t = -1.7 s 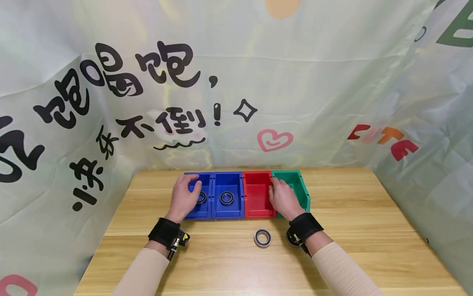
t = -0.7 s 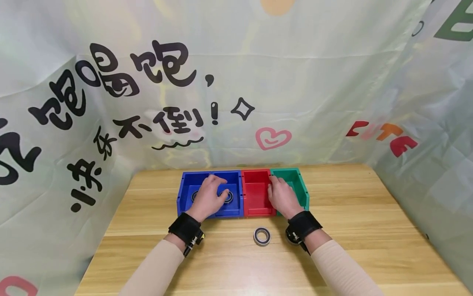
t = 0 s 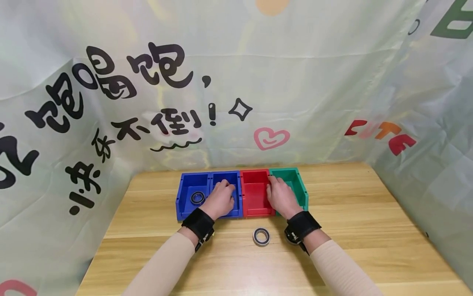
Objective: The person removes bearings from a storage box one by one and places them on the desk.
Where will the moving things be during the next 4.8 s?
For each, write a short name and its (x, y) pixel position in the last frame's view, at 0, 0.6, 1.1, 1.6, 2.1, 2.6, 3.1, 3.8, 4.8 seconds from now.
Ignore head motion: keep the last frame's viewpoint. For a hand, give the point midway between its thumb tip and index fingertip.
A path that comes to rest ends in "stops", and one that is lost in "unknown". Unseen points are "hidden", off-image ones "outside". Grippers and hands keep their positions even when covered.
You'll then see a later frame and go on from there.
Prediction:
left hand: (238, 194) (238, 196) (237, 199) (236, 199) (236, 199) (236, 199) (236, 198) (237, 199) (238, 204)

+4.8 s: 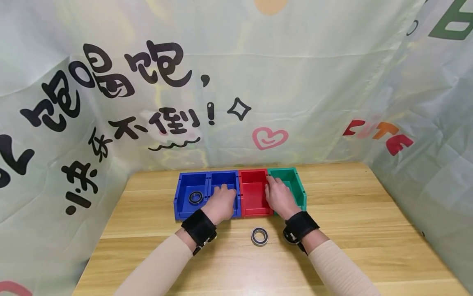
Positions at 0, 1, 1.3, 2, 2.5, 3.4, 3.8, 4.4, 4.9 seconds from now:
left hand: (236, 204) (236, 221) (236, 226) (237, 236) (237, 239) (239, 238) (238, 238) (242, 234) (240, 222)

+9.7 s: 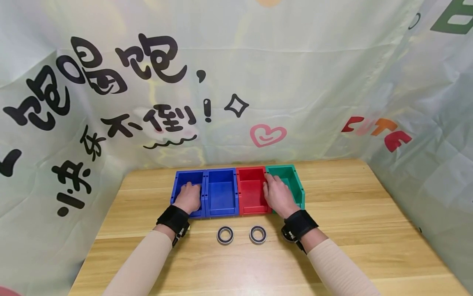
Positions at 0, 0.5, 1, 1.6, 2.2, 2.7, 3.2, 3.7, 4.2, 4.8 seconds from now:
black and silver ball bearing: hidden hidden hidden hidden (196, 194) (196, 198) (195, 203) (194, 209) (195, 219) (197, 227)
left hand: (202, 193) (202, 193) (202, 193) (201, 190) (200, 193) (199, 198) (199, 205) (198, 212) (200, 220) (202, 228)

